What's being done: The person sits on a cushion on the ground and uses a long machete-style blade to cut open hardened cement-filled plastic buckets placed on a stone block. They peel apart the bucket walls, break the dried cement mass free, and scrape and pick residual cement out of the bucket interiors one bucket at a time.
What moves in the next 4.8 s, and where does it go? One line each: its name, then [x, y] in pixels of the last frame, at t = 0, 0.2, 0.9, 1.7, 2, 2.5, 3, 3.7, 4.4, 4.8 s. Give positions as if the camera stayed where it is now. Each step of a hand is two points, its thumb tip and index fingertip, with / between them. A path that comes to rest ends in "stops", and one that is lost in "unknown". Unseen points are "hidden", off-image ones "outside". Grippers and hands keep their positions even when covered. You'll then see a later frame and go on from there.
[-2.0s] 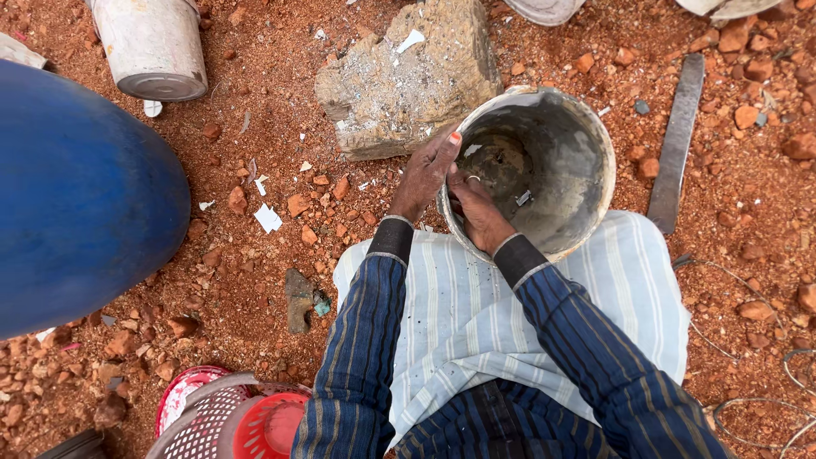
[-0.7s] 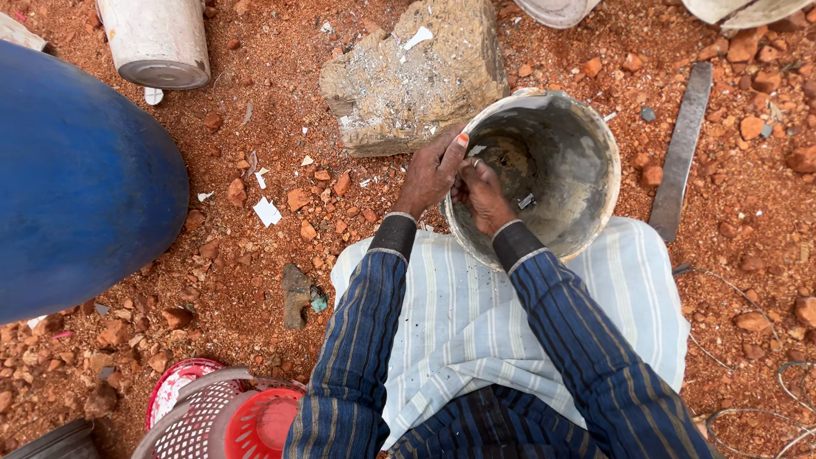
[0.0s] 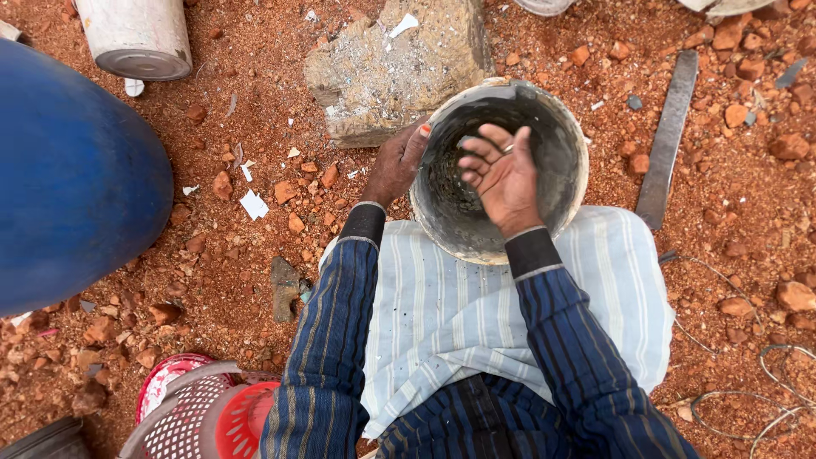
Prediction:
cement-lined plastic bucket with yellow label: [500, 171] [504, 169] [496, 173] [502, 170] [505, 170] [505, 169] [502, 169] [503, 170] [478, 181] [469, 185]
left hand: [426, 130]/[428, 119] [432, 127]/[434, 116] [420, 125]/[424, 127] [423, 127]/[430, 128] [433, 124]/[435, 125] [516, 193]/[519, 162] [559, 227]/[557, 215] [549, 224]/[534, 229] [515, 202]/[511, 187] [548, 183]/[534, 167]
right hand: [531, 132]/[487, 132] [432, 140]/[430, 173] [487, 164]/[483, 189] [445, 187]/[429, 160] [465, 173]/[444, 158] [589, 163]/[587, 141] [589, 165]/[591, 144] [598, 162]/[587, 147] [550, 134]/[543, 120] [572, 111]/[523, 121]

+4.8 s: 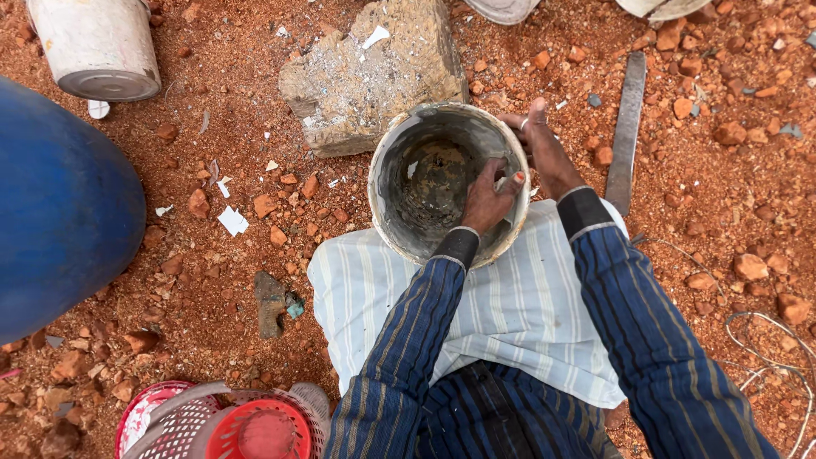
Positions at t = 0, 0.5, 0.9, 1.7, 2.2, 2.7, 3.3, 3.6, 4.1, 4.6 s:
cement-lined plastic bucket with yellow label: [449, 185] [451, 186] [462, 171] [445, 177] [444, 180] [440, 178] [437, 182] [435, 191] [435, 177] [400, 149]
long machete blade: [626, 134] [626, 134] [626, 134] [626, 134] [626, 134] [626, 134] [626, 134] [626, 134] [626, 134] [629, 111]
left hand: [523, 178]/[508, 165] [520, 184]/[513, 186] [502, 211]/[493, 218] [510, 162]/[491, 153] [498, 156]/[496, 167] [474, 165]/[468, 166] [490, 153]/[487, 153] [484, 170]/[481, 173] [493, 215]/[473, 187] [454, 197]/[451, 184]
right hand: [541, 108]/[495, 121] [525, 116]/[522, 153] [507, 89]/[517, 131] [521, 97]/[516, 109] [506, 104]/[507, 141] [506, 103]/[500, 131] [490, 109]/[497, 145] [485, 114]/[495, 151] [496, 106]/[490, 138] [580, 157]/[586, 162]

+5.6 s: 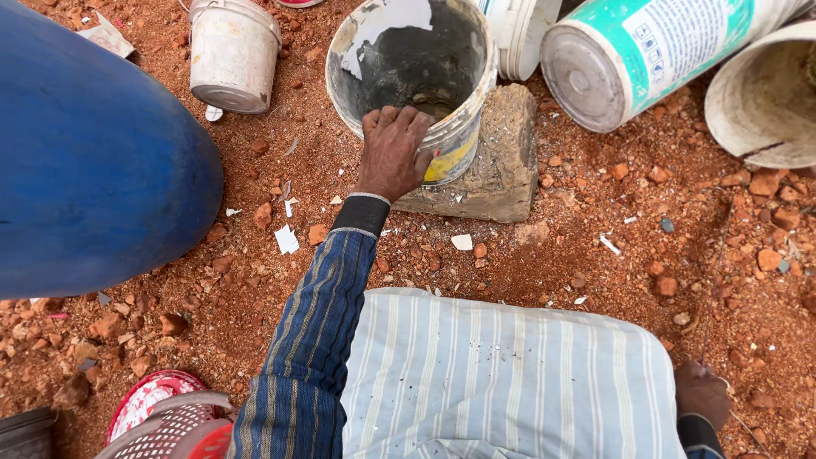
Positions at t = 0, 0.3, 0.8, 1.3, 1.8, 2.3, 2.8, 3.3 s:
cement-lined plastic bucket with yellow label: [412, 83] [405, 75] [392, 65] [395, 66] [398, 58] [390, 57] stops
long machete blade: [711, 287] [739, 240] [487, 135] [518, 111] [460, 154] [462, 138] [482, 102] [457, 144]
left hand: [424, 153]/[423, 124] [417, 121]/[410, 96] [400, 115]/[394, 80] [379, 112]/[371, 58] [441, 94]/[410, 110] [430, 67]/[405, 90] [430, 67]/[410, 90] [422, 69]/[402, 89]
right hand: [671, 369]/[699, 395] [716, 377]/[719, 380] [520, 264]/[524, 273] [526, 215]/[521, 223] [474, 252]/[484, 269] [486, 241]/[496, 261] [499, 243]/[501, 258] [487, 264]/[497, 280]

